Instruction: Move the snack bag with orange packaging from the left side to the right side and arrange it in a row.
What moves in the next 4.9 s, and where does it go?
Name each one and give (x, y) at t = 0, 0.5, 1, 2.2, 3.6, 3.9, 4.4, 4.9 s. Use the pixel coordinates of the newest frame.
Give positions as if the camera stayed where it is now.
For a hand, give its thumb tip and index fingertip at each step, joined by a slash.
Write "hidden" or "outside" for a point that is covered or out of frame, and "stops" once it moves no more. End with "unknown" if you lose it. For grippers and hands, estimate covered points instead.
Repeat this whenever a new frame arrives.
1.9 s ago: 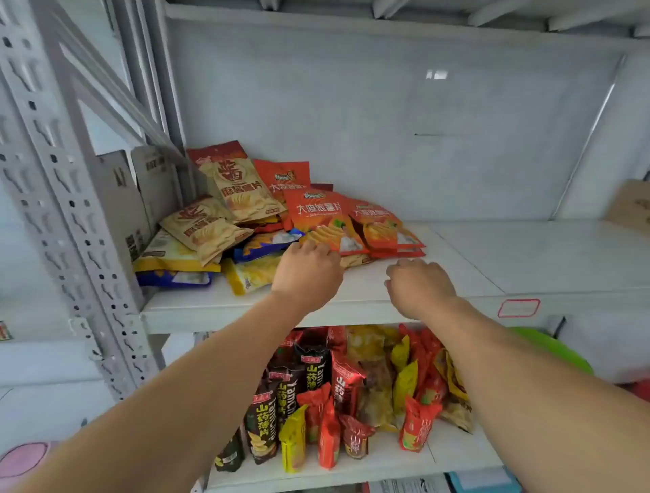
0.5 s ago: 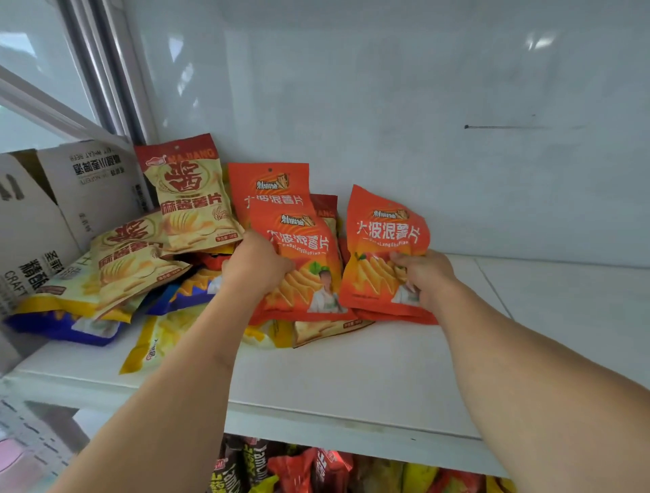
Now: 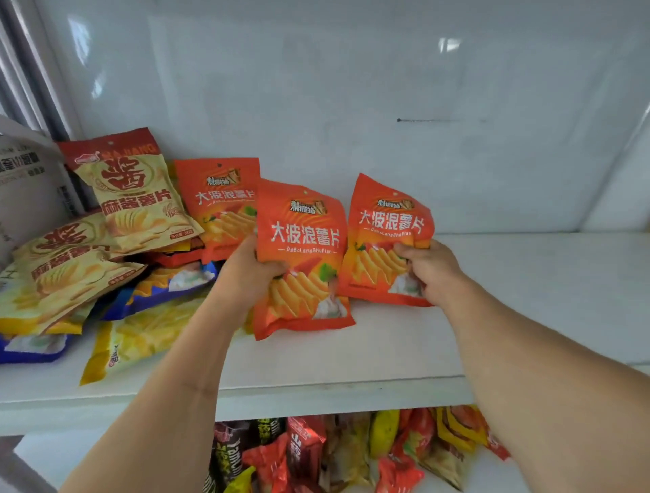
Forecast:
orange chip bag: (386, 242) (520, 245) outside outside (627, 197) stops
orange chip bag: (302, 259) (409, 277) (637, 284) outside outside stops
left hand: (289, 264)/(284, 240) (385, 274)/(387, 263) (589, 275)/(581, 272) outside (596, 256)/(572, 260) (523, 283)/(498, 283) (368, 274)/(354, 277) (290, 224)/(266, 220)
right hand: (387, 247)/(393, 244) (524, 250)/(533, 251) outside outside (618, 248)/(600, 249) (547, 268)/(531, 270) (403, 253)/(394, 246) (330, 246)/(355, 236)

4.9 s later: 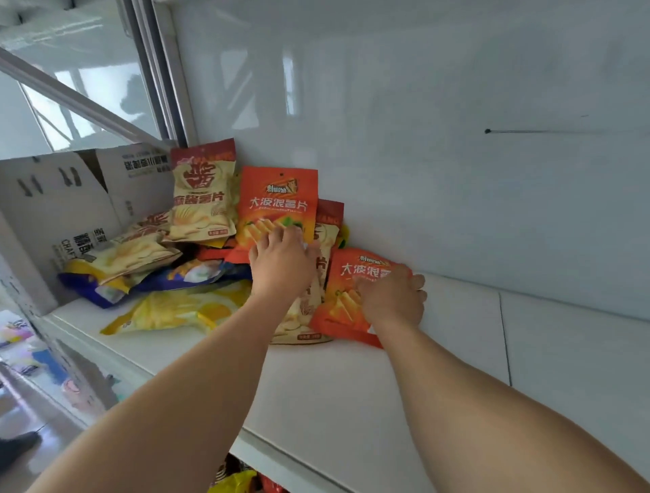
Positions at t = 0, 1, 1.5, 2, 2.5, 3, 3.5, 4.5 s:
orange chip bag: (352, 296) (355, 314) (362, 317) (533, 370) hidden hidden outside outside
orange chip bag: (277, 210) (291, 224) (314, 218) (390, 302) outside outside outside outside
left hand: (309, 241)/(293, 233) (311, 245)/(250, 223) (305, 241)/(287, 226) (369, 341)/(373, 318) outside outside outside outside
right hand: (359, 275)/(401, 271) (366, 283)/(412, 315) (386, 313)/(384, 321) (561, 376)/(555, 388) unknown

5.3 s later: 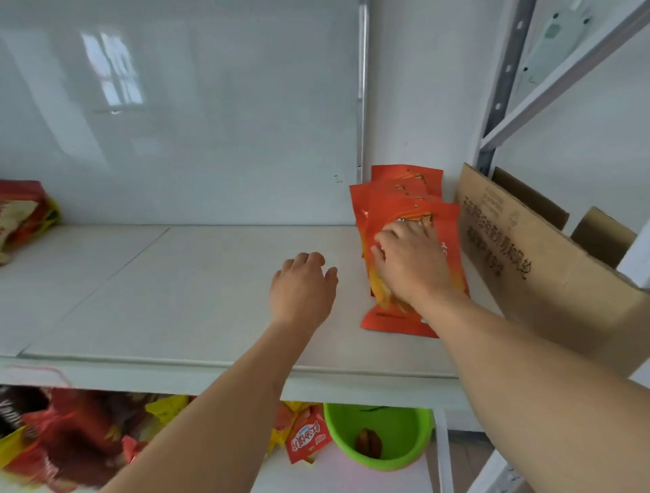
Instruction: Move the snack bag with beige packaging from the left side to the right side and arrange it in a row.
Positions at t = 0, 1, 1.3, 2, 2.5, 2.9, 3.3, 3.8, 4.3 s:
beige Majiang chip bag: outside outside outside outside outside outside outside (29, 263) (178, 254)
beige Majiang chip bag: outside outside outside outside outside outside outside outside (192, 248)
left hand: (331, 264)/(319, 257) outside outside outside outside outside outside outside (118, 271)/(137, 263)
right hand: (377, 247)/(381, 246) (32, 263)/(46, 266) outside/(4, 236) outside outside outside outside (43, 273)/(53, 279) (218, 252)/(233, 254)

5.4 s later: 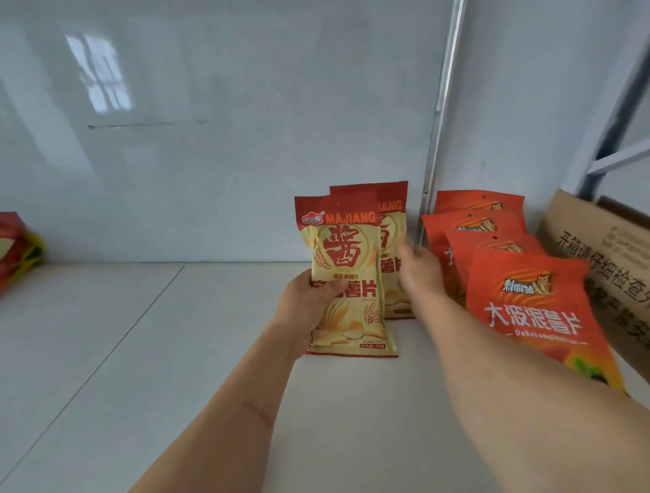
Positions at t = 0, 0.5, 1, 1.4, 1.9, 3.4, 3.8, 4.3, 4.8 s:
beige Majiang chip bag: (347, 274) (373, 274) (370, 271) (360, 251) stops
beige Majiang chip bag: (388, 244) (392, 192) stops
left hand: (348, 284)/(343, 278) (369, 274)/(360, 272) (339, 267)/(318, 260) (203, 309)/(199, 307) outside outside outside outside outside
right hand: (402, 229)/(390, 250) (386, 245)/(397, 248) (385, 238)/(421, 220) (277, 283)/(278, 282) (9, 339)/(21, 341) outside outside outside outside

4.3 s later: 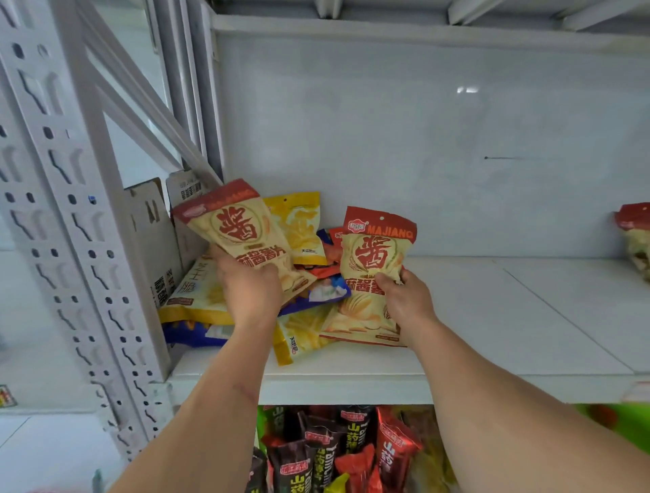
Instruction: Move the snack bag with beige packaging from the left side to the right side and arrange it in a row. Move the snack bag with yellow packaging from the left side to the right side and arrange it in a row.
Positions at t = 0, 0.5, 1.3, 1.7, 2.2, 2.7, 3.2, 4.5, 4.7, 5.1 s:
beige Majiang chip bag: (370, 276) (509, 294) outside outside outside outside outside hidden hidden hidden
beige Majiang chip bag: (247, 244) (427, 298) outside outside outside outside outside hidden hidden hidden
left hand: (268, 266)/(228, 240) (434, 309)/(417, 297) outside outside outside outside outside (481, 294)/(460, 290) (414, 276)/(400, 276) (316, 240)/(301, 234)
right hand: (377, 269)/(375, 271) (510, 296)/(511, 297) outside outside outside outside outside (498, 283)/(483, 283) (439, 268)/(427, 269) (340, 223)/(338, 221)

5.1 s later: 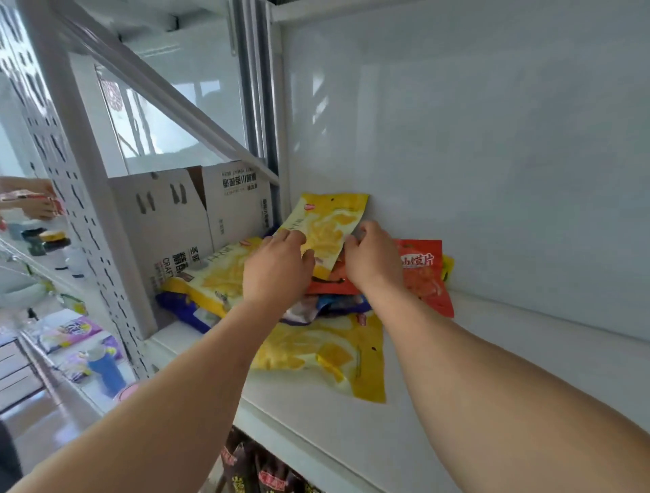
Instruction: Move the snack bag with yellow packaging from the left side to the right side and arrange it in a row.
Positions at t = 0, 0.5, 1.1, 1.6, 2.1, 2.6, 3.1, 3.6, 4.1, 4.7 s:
yellow cheese snack bag: (325, 230) (303, 229) (314, 228) (317, 243) (292, 263) (286, 337) outside outside outside outside
yellow cheese snack bag: (218, 276) (228, 282) (233, 284) (205, 312) (141, 359) (66, 438) outside outside outside outside
left hand: (308, 245)/(302, 236) (245, 247)/(231, 243) (248, 264)/(234, 249) (224, 287)/(214, 277) (169, 336)/(167, 329) (110, 387)/(128, 377) outside outside outside outside
right hand: (348, 231)/(357, 229) (302, 230)/(343, 241) (320, 240)/(352, 236) (319, 257)/(351, 252) (297, 271)/(340, 268) (298, 346)/(342, 346) outside outside outside outside

